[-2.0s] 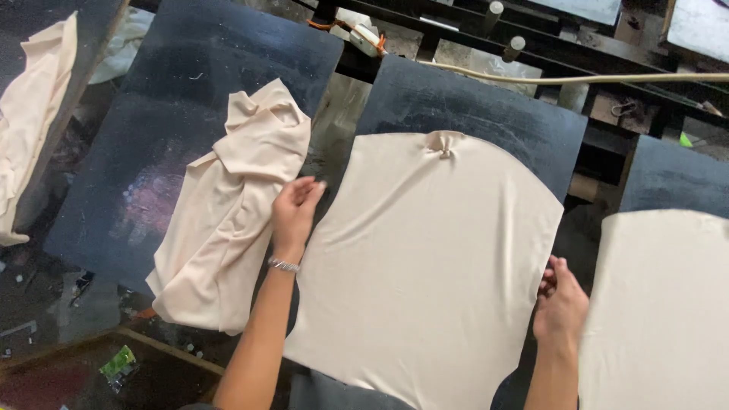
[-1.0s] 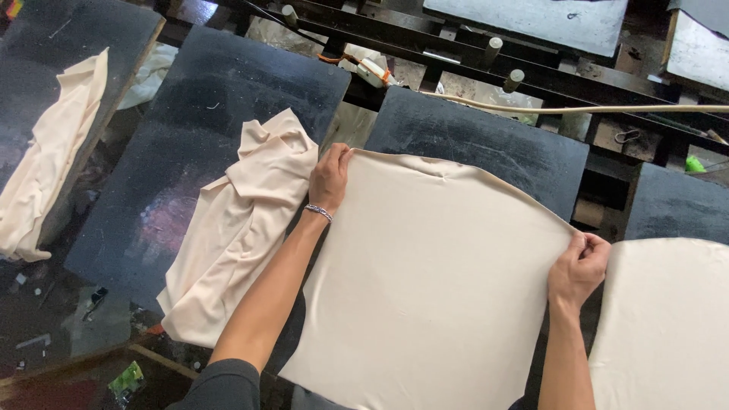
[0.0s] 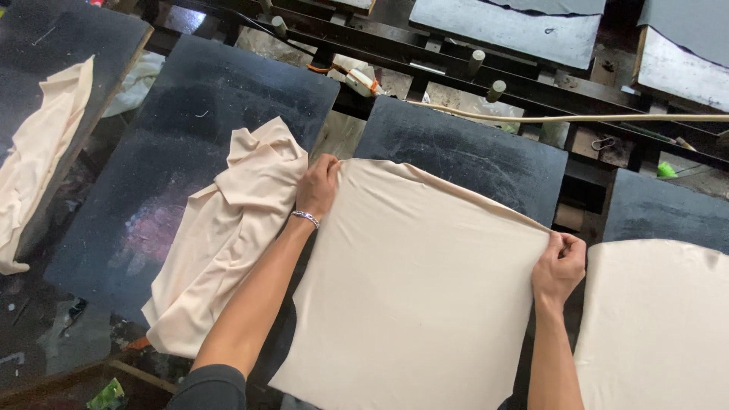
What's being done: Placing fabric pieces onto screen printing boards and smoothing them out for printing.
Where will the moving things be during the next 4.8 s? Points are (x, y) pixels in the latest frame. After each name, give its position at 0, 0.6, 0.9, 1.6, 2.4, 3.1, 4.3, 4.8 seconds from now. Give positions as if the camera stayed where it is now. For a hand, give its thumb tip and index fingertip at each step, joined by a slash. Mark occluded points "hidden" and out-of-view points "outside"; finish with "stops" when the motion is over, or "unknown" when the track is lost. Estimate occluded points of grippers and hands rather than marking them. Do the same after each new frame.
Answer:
left hand: (339, 164)/(337, 165) (337, 157)/(336, 159) (338, 156)/(335, 157) (346, 162)/(343, 162) (439, 194)/(437, 166) (392, 276)/(389, 243) (296, 311)/(292, 291) outside
right hand: (559, 234)/(559, 239) (582, 241)/(580, 245) (572, 237)/(571, 241) (556, 233)/(559, 235) (448, 208)/(466, 182) (368, 334)/(387, 289) (290, 369)/(337, 336) outside

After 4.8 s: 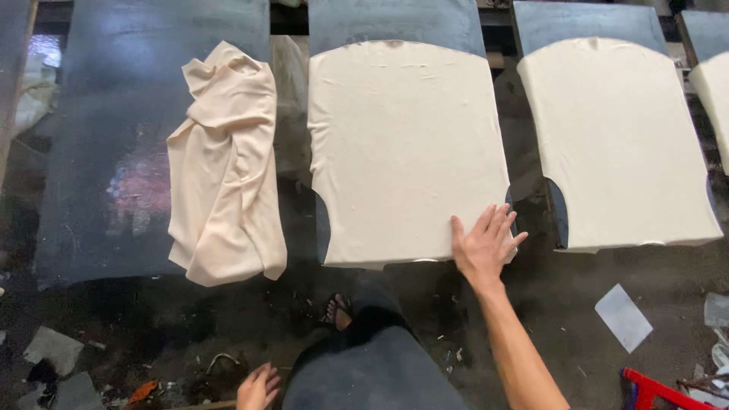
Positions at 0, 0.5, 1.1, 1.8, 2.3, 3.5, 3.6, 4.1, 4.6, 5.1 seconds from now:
cream fabric shirt panel: (226, 169) (226, 169) (226, 169) (226, 169) (239, 173) (135, 241) (115, 204) outside (155, 37) (144, 99)
left hand: (268, 362)/(271, 366) (293, 297)/(293, 292) (301, 302)/(298, 301) (265, 105)/(251, 96) (215, 79)/(210, 87) outside outside outside (23, 90)/(27, 82) outside/(10, 189)
right hand: (448, 223)/(488, 205) (289, 170)/(317, 135) (269, 169)/(289, 133) (445, 83)/(479, 77) (382, 212)/(404, 197) (97, 244)/(133, 239) (143, 107)/(164, 106) outside (244, 108)/(252, 111) (241, 192)/(252, 198)

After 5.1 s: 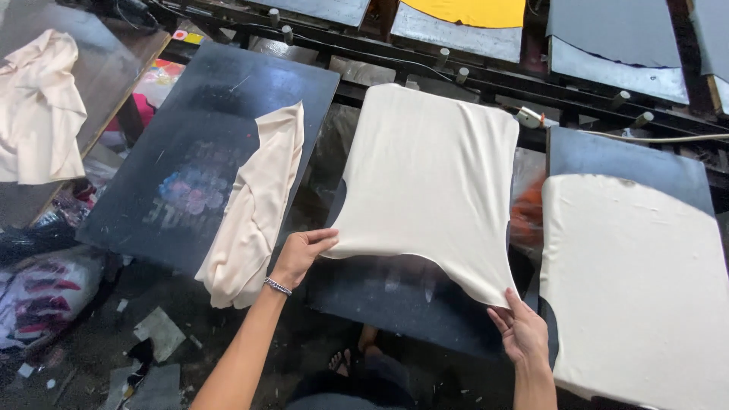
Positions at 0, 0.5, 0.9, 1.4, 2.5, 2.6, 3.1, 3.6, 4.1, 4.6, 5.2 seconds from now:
cream fabric shirt panel: (431, 182) (425, 217) (423, 239) (420, 238) (418, 240) (420, 239) (423, 250) (418, 240) (411, 240) (415, 244) (424, 238)
left hand: (336, 242)/(337, 232) (321, 295)/(323, 279) (309, 327)/(311, 309) (310, 329)/(312, 320) (331, 237)/(326, 241) (333, 234)/(323, 235) (324, 234)/(313, 234) (337, 198)/(334, 202) (345, 179)/(341, 187) (343, 177)/(339, 182) (348, 153)/(344, 165)
right hand: (508, 288)/(503, 293) (509, 344)/(503, 345) (507, 377)/(501, 377) (487, 375)/(481, 375) (503, 284)/(506, 290) (508, 283)/(516, 288) (515, 303)/(523, 300) (511, 258)/(511, 261) (504, 219)/(509, 224) (510, 213)/(505, 226) (516, 190)/(512, 210)

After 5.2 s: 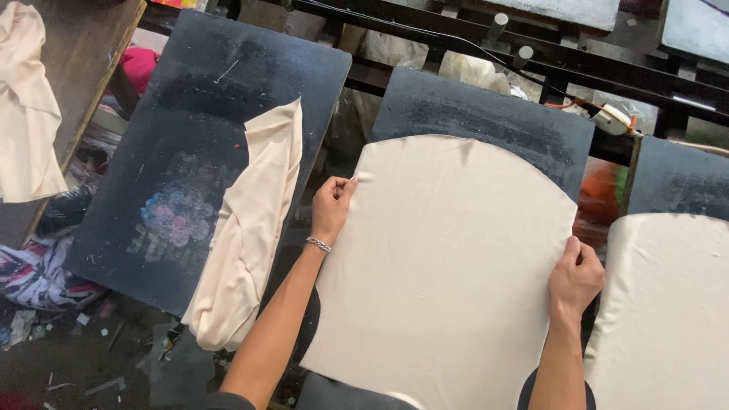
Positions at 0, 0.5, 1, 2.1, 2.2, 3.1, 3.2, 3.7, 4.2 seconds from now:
left hand: (355, 180)/(351, 191) (362, 154)/(360, 160) (358, 152)/(358, 158) (466, 160)/(468, 140) (464, 153)/(463, 133) (435, 170)/(427, 144) (425, 165)/(414, 136) (463, 167)/(453, 137) (411, 218)/(383, 183)
right hand: (577, 239)/(566, 262) (576, 219)/(571, 224) (575, 222)/(568, 228) (480, 161)/(501, 138) (484, 164)/(508, 139) (481, 171)/(509, 150) (506, 179)/(537, 162) (464, 187)/(492, 166) (487, 289)/(544, 281)

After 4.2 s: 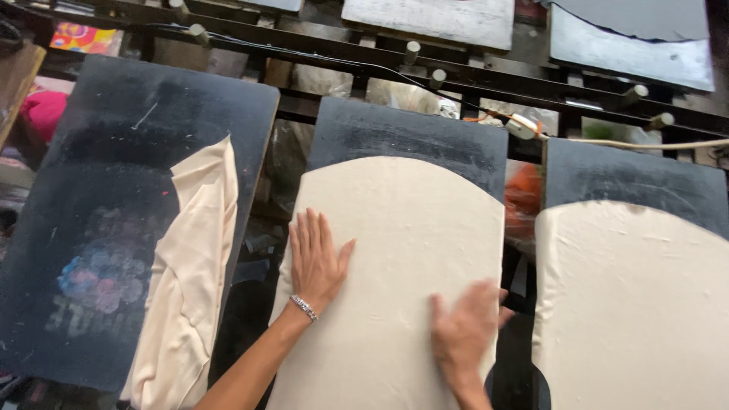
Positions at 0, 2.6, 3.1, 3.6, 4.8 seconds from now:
cream fabric shirt panel: (186, 276) (186, 276) (186, 276) (186, 276) (61, 351)
right hand: (435, 300)/(483, 283) (592, 334)/(634, 361) (577, 216)/(617, 225) (572, 170)/(610, 178) (62, 392)/(126, 344)

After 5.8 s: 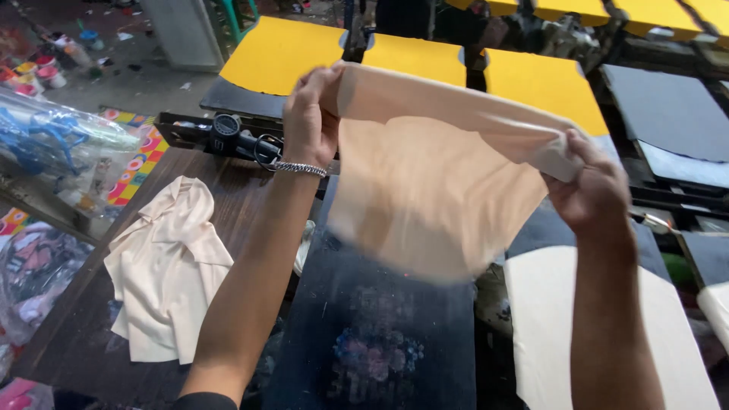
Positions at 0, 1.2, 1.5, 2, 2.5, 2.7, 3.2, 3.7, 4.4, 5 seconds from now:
cream fabric shirt panel: (444, 165) (387, 292) (386, 311) (383, 332) (378, 332) (380, 322) (385, 321) (390, 319) (382, 309) (382, 313)
left hand: (334, 72)/(326, 78) (282, 377)/(281, 358) outside/(272, 395) outside outside (288, 361)/(277, 352) (288, 334)/(278, 342) (286, 326)/(280, 323) stops
right hand: (551, 159)/(564, 132) (473, 401)/(474, 401) outside outside outside (463, 392)/(477, 388) (476, 373)/(485, 379) (481, 370)/(485, 367) (487, 356)/(488, 362) (483, 357)/(483, 361)

